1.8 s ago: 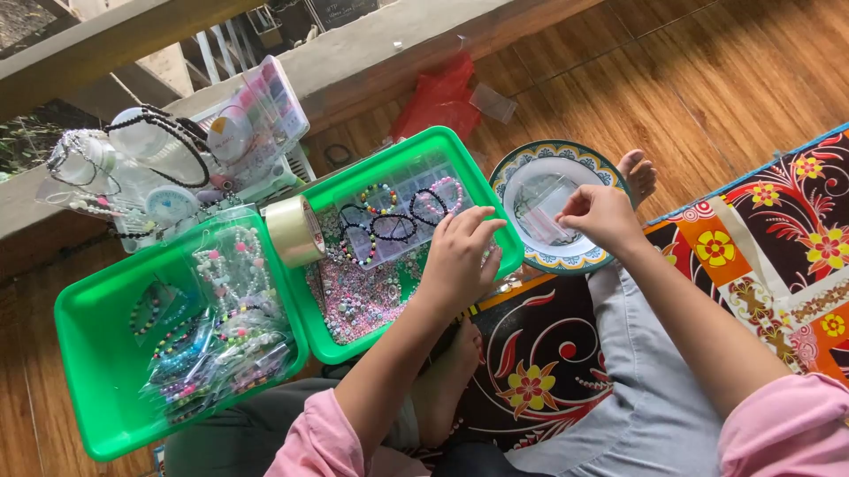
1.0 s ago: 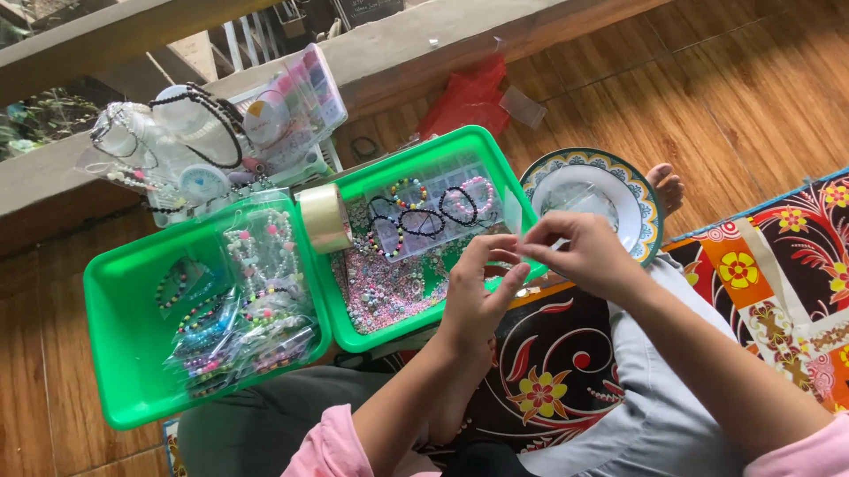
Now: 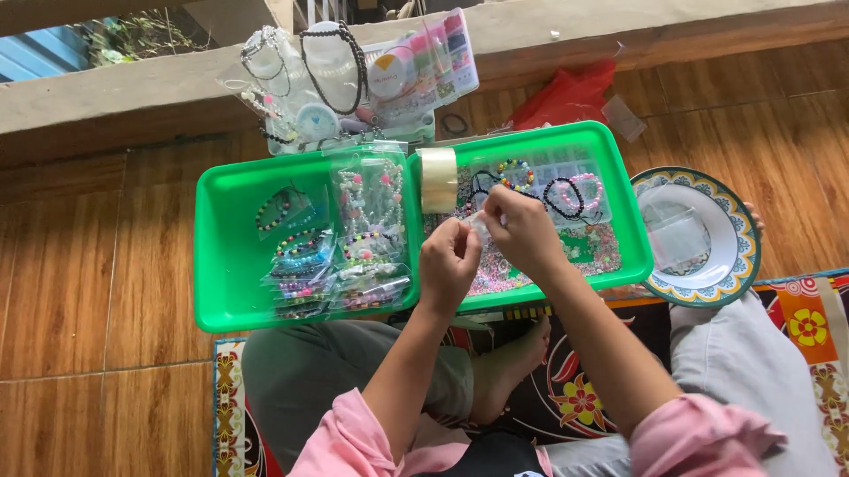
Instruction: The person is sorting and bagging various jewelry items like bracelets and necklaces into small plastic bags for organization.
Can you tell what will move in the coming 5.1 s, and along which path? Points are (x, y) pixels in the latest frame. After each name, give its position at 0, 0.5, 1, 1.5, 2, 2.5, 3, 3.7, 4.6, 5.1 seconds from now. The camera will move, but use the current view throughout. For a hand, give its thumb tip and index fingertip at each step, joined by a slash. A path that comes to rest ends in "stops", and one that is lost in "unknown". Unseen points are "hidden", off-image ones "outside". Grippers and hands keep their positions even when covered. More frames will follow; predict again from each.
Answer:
small clear zip bag: (478, 229) (485, 251) (506, 242) (498, 240) (486, 242) (492, 227) (506, 223) (480, 244) (469, 240) (484, 244)
black and multicolored bead bracelet: (483, 188) (483, 188) (483, 188) (483, 188) (483, 188) (483, 188) (483, 188) (483, 188) (497, 192) (547, 224)
left hand: (474, 234)/(470, 251) (501, 258)/(499, 251) (487, 243)/(473, 218) (519, 243)/(486, 200) (514, 244)/(495, 208) (506, 241)/(483, 200) (489, 237)/(480, 215) (511, 257)/(486, 227) (506, 251)/(475, 213) (520, 259)/(494, 218)
right hand: (485, 214)/(492, 219) (514, 245)/(503, 245) (542, 247)/(541, 249) (513, 223)/(494, 229) (517, 230)/(495, 237) (512, 214)/(513, 216) (546, 209)/(528, 214) (505, 223)/(502, 221) (506, 183)/(510, 193) (557, 186)/(548, 217)

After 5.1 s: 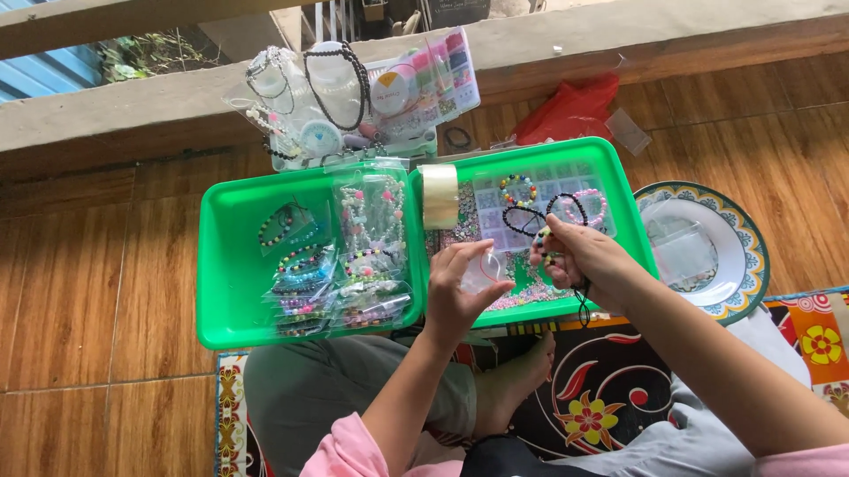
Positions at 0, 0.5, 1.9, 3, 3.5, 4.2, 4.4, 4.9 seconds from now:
small clear zip bag: (482, 270) (494, 274) (501, 263) (526, 280) (526, 288) (521, 285) (523, 288) (517, 280)
black and multicolored bead bracelet: (545, 248) (536, 265) (519, 255) (522, 286) (522, 294) (515, 291) (520, 295) (511, 287)
left hand: (518, 286)/(491, 243) (528, 292)/(507, 246) (535, 271)/(509, 234) (527, 272)/(541, 260) (532, 272)/(545, 267) (526, 262)/(529, 259) (534, 265)/(536, 262) (518, 253)/(523, 253)
right hand: (555, 211)/(547, 242) (533, 281)/(532, 257) (541, 261)/(536, 244) (553, 257)/(547, 243) (562, 279)/(553, 263) (555, 270)/(540, 263) (551, 278)/(541, 266) (569, 283)/(537, 283)

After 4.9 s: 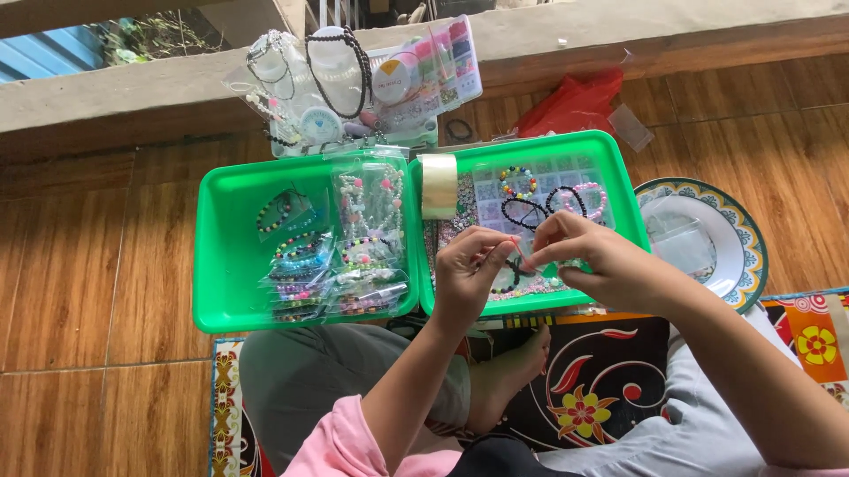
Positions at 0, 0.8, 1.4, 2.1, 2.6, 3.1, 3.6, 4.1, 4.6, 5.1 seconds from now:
small clear zip bag: (509, 268) (510, 256) (501, 265) (342, 250) (273, 239) (255, 228) (290, 213) stops
black and multicolored bead bracelet: (504, 274) (506, 263) (430, 260) (346, 258) (282, 246) (284, 230) (285, 215) stops
small clear zip bag: hidden hidden hidden hidden hidden hidden hidden hidden (645, 256) (676, 223)
left hand: (512, 241)/(517, 241) (497, 236)/(506, 235) (497, 255)/(496, 251) (297, 243)/(288, 233) (230, 242)/(211, 244) (228, 232)/(222, 231) (373, 234)/(369, 219) (634, 285)/(639, 271) (660, 274)/(670, 263) (692, 254)/(677, 237)
right hand: (563, 272)/(531, 272) (528, 265)/(517, 242) (512, 269)/(503, 264) (321, 234)/(322, 217) (256, 226)/(255, 213) (243, 223)/(236, 205) (413, 212)/(394, 195) (684, 251)/(677, 236) (656, 263)/(665, 268) (689, 243)/(688, 238)

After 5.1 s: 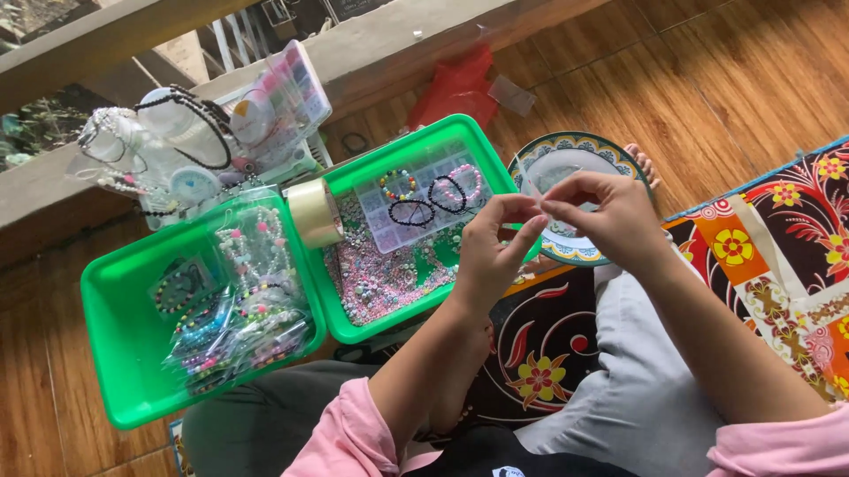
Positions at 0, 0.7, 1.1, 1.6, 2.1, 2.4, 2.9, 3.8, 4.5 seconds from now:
small clear zip bag: (531, 193) (404, 256) (410, 272) (403, 266) (418, 265) (405, 267) (378, 272) (379, 269) (384, 278)
black bead bracelet: (411, 212) (411, 212) (411, 212) (411, 212) (411, 212) (411, 212) (416, 220) (414, 251) (413, 260)
left hand: (545, 220)/(535, 206) (404, 264)/(402, 273) (412, 269)/(405, 283) (412, 274)/(419, 299) (441, 296)/(408, 233) (428, 284)/(403, 238) (407, 276)/(381, 248) (408, 268)/(383, 239) (411, 274)/(391, 241)
right hand: (549, 208)/(549, 202) (421, 257)/(428, 260) (421, 269)/(423, 277) (437, 248)/(440, 255) (440, 255)/(441, 263) (432, 260)/(430, 263) (431, 236)/(428, 230) (414, 252)/(403, 247) (421, 276)/(392, 266)

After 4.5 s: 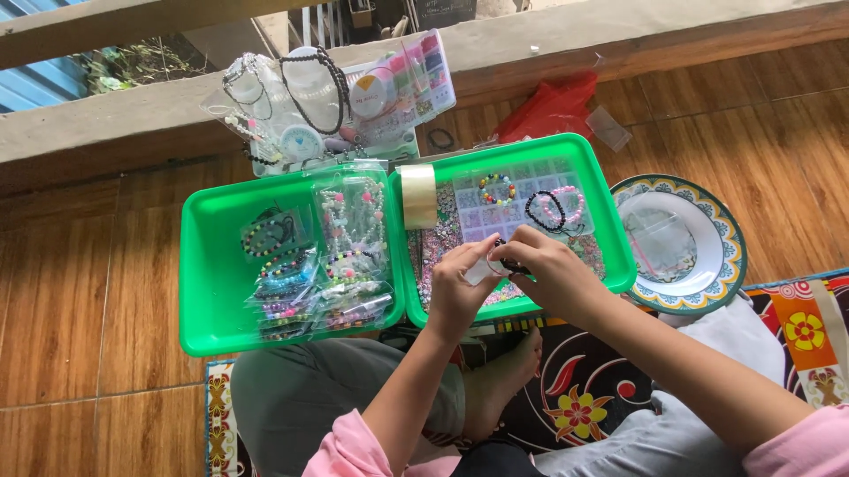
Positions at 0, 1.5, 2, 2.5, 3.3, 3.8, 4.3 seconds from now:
small clear zip bag: (482, 269) (488, 268) (491, 261) (504, 260) (498, 264) (508, 263) (505, 273)
black bead bracelet: (509, 260) (504, 258) (489, 258) (496, 259) (490, 267) (499, 270) (499, 282)
left hand: (509, 272)/(498, 236) (509, 274)/(490, 225) (518, 274)/(484, 216) (496, 267)/(487, 253) (509, 277)/(483, 245) (512, 277)/(509, 247) (509, 275)/(500, 259)
right hand: (517, 277)/(495, 260) (518, 265)/(510, 243) (510, 266)/(498, 263) (539, 237)/(528, 241) (530, 275)/(538, 276) (532, 259)/(529, 264) (541, 257)/(522, 268)

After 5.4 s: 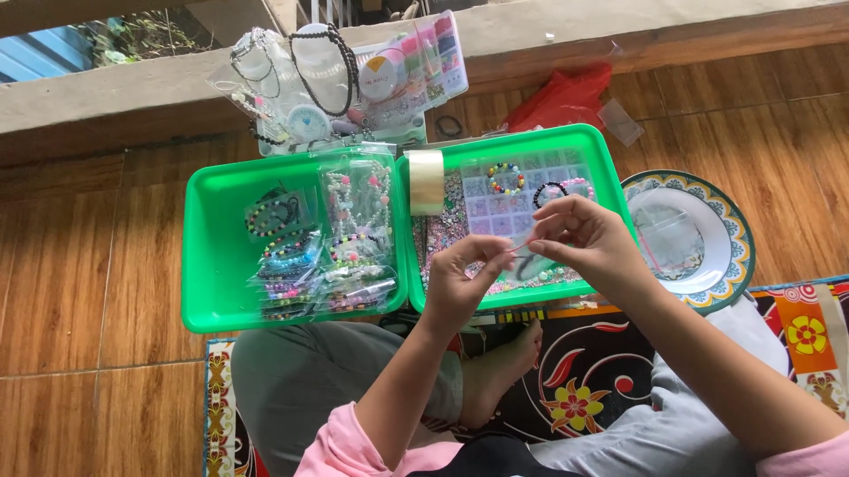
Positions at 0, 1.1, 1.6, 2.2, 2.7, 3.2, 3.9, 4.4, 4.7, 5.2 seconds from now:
small clear zip bag: (521, 261) (389, 256) (265, 235) (279, 213) stops
black bead bracelet: (521, 269) hidden (271, 240) (271, 214) stops
small clear zip bag: hidden hidden hidden hidden hidden hidden (654, 244) (619, 215) (551, 242) (511, 278)
left hand: (514, 258)/(514, 247) (338, 260)/(330, 272) (198, 247)/(198, 243) (293, 246)/(283, 219) (494, 244)/(505, 224) (604, 257)/(617, 243) (624, 263)/(643, 248) (643, 254)/(622, 219) (559, 257)/(559, 257) (500, 274)/(505, 291)
right hand: (531, 251)/(534, 216) (366, 251)/(363, 236) (232, 223)/(222, 222) (291, 224)/(264, 205) (523, 236)/(513, 213) (674, 244)/(671, 223) (665, 241)/(663, 245) (615, 230)/(621, 237) (549, 249)/(562, 259) (516, 266)/(517, 280)

